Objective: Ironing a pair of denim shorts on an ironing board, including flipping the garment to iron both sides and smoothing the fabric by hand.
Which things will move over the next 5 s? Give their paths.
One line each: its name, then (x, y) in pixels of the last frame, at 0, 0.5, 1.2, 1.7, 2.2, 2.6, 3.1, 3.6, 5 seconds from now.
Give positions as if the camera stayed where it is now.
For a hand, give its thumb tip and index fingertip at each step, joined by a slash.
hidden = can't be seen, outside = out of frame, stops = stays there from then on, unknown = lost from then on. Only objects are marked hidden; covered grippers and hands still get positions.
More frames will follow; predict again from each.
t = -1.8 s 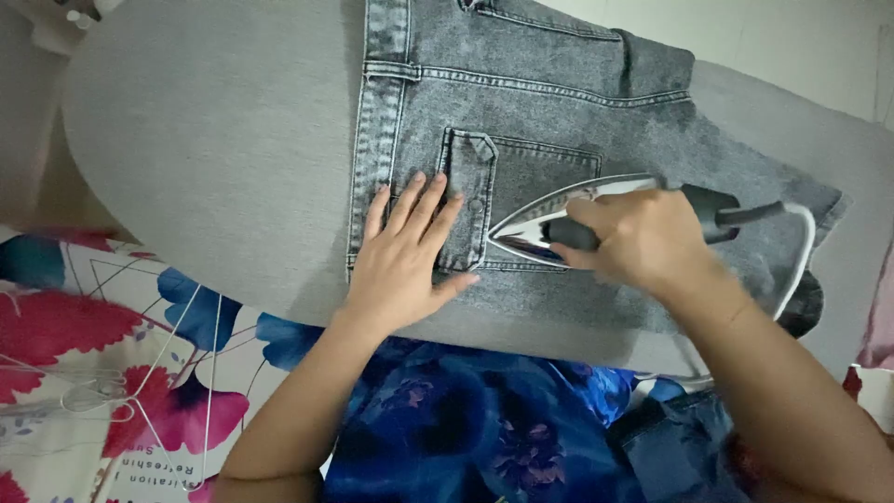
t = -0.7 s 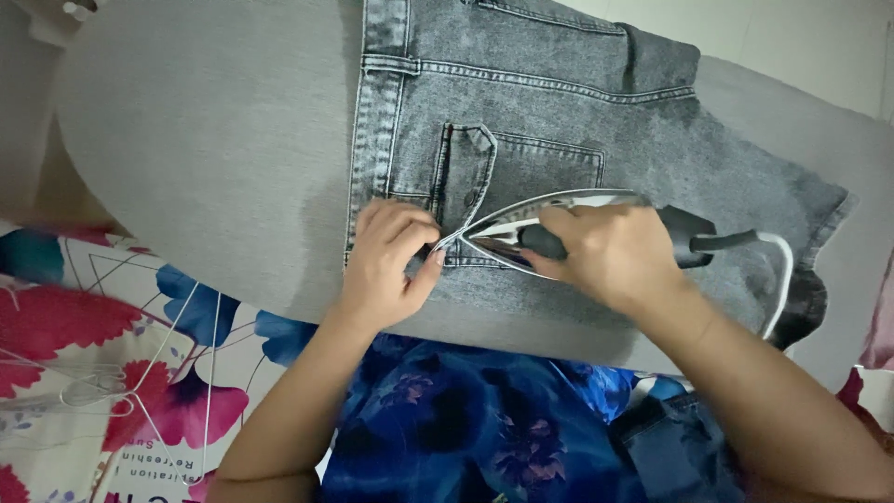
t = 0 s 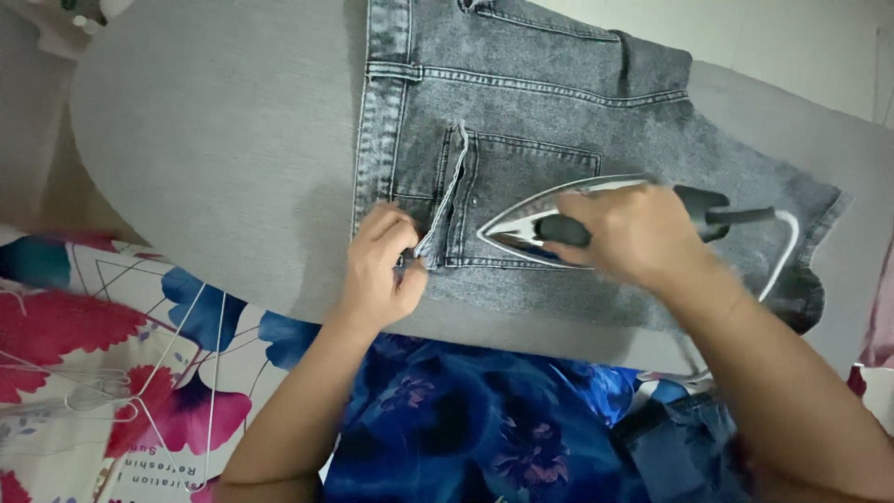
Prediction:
dark grey steam iron: (601, 224) (591, 193) (579, 174) (580, 174) (588, 170) (583, 173) (575, 181) (575, 193) (567, 252)
right hand: (557, 244)/(566, 218) (545, 205)/(562, 172) (523, 179)/(543, 140) (525, 175)/(548, 137) (540, 164)/(560, 133) (524, 174)/(544, 135) (514, 182)/(530, 143) (521, 202)/(532, 159) (524, 265)/(520, 234)

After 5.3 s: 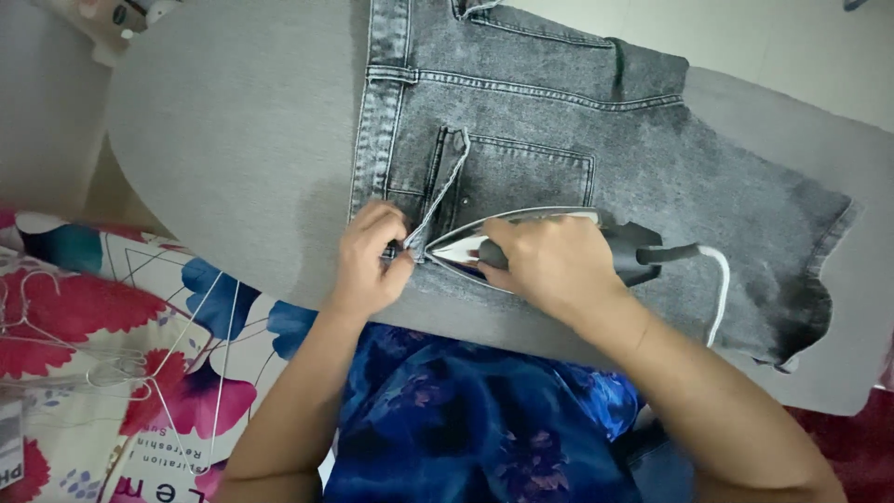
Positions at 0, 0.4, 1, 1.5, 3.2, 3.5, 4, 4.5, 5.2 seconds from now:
dark grey steam iron: (542, 251) (545, 250) (568, 211) (547, 198) outside outside outside outside outside
grey denim shorts: (573, 182) (573, 183) (571, 191) (571, 191) (571, 191) (571, 191) (571, 191) (565, 201) (551, 161)
left hand: (408, 246)/(397, 251) (426, 252)/(413, 260) (451, 267)/(463, 243) (449, 267)/(462, 242) (500, 234)/(496, 173) (499, 242)/(507, 193) (506, 243)/(517, 193) (366, 266)/(334, 255) (178, 125)/(167, 78)
right hand: (496, 272)/(492, 239) (490, 257)/(498, 225) (528, 201)/(558, 166) (500, 179)/(532, 142) outside outside outside (741, 365)/(798, 346) outside

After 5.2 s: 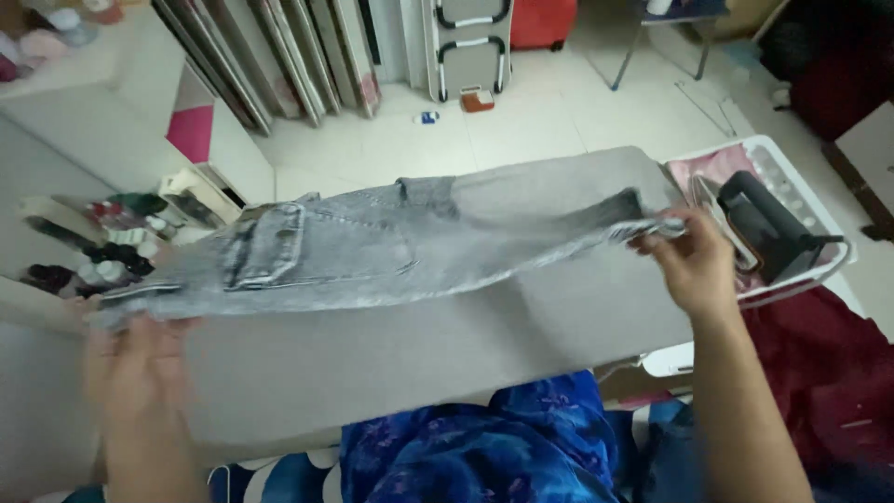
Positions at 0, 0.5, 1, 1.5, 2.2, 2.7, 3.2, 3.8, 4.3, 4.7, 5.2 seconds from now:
grey denim shorts: (384, 251) (218, 406) outside (387, 334) (389, 307) (372, 299) (375, 300) (374, 294) (376, 293) stops
right hand: (645, 237)/(656, 222) (455, 381)/(450, 359) (567, 402)/(557, 367) (590, 289)/(612, 259) (614, 258)/(617, 246) (577, 262)/(589, 241) (570, 331)/(568, 301) (578, 243)/(597, 223) (558, 289)/(568, 273) (581, 317)/(603, 295) (583, 306)/(587, 288)

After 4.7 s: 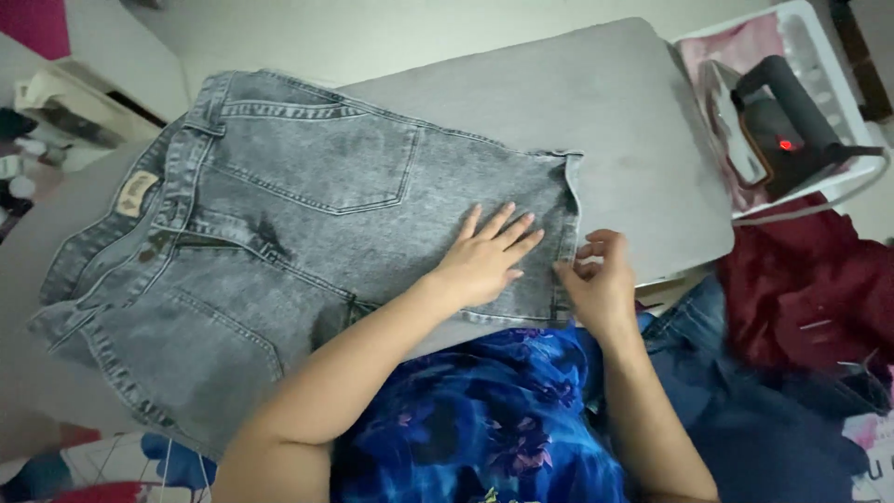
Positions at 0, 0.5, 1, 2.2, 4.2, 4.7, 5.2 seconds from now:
dark grey steam iron: (768, 126) (768, 126) (768, 126) (768, 126) (732, 102) (451, 270) (443, 270)
left hand: (524, 272)/(540, 234) (532, 293)/(544, 257) (538, 333)/(553, 278) (441, 264)/(445, 234) (260, 216)/(237, 197) stops
right hand: (561, 268)/(588, 243) (564, 255)/(569, 233) (516, 207)/(505, 165) (520, 232)/(515, 185) (757, 127)/(754, 62) (418, 284)/(444, 250) (402, 284)/(428, 247)

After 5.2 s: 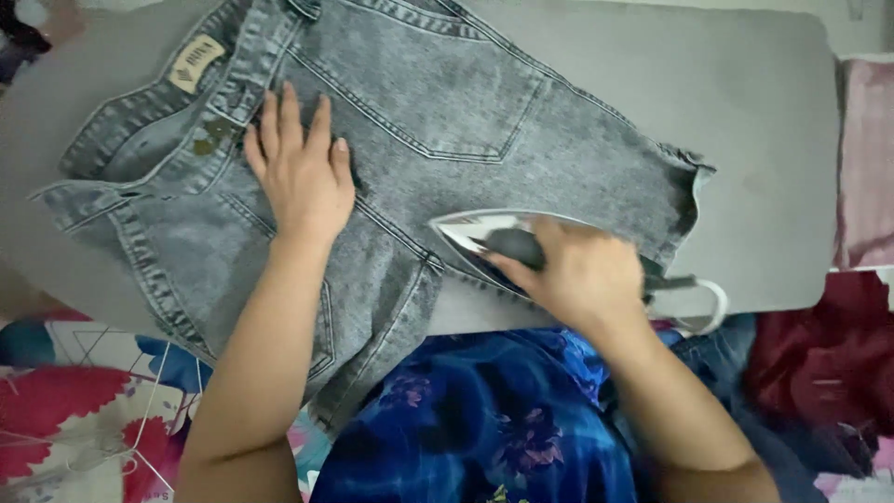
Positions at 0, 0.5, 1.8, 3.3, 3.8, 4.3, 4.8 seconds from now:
dark grey steam iron: (542, 257) (605, 279) (621, 185) (673, 303) (662, 270) (669, 282) (665, 263)
right hand: (495, 261)/(530, 226) (591, 277)/(618, 282) (606, 125)/(654, 159) (671, 271)/(708, 283) (674, 214)/(704, 237) (681, 227)/(716, 237) (664, 209)/(693, 211)

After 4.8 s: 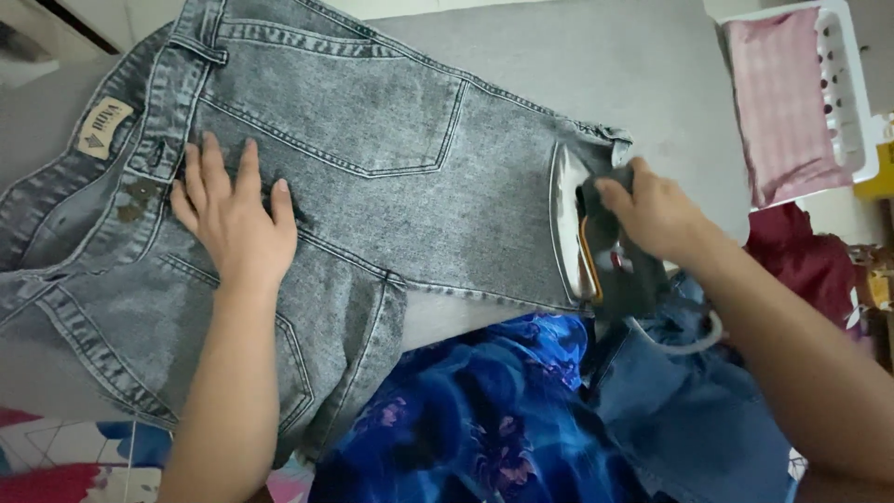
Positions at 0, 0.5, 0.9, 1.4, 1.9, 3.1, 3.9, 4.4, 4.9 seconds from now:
dark grey steam iron: (606, 238) (600, 213) (591, 211) (591, 230) (620, 249) (614, 204) (592, 200) (592, 203) (585, 195)
left hand: (280, 178)/(250, 147) (280, 178)/(250, 147) (280, 180)/(248, 148) (428, 140)/(444, 114) (532, 125)/(539, 112) (539, 104)/(540, 103) (534, 97)/(537, 103) (540, 102)/(530, 101) (490, 83)/(487, 67)
right hand: (595, 188)/(622, 185) (582, 171)/(606, 153) (570, 175)/(598, 159) (579, 202)/(605, 179) (612, 236)/(631, 220) (618, 165)/(644, 172) (589, 153)/(630, 133) (586, 155)/(609, 151) (573, 154)/(599, 149)

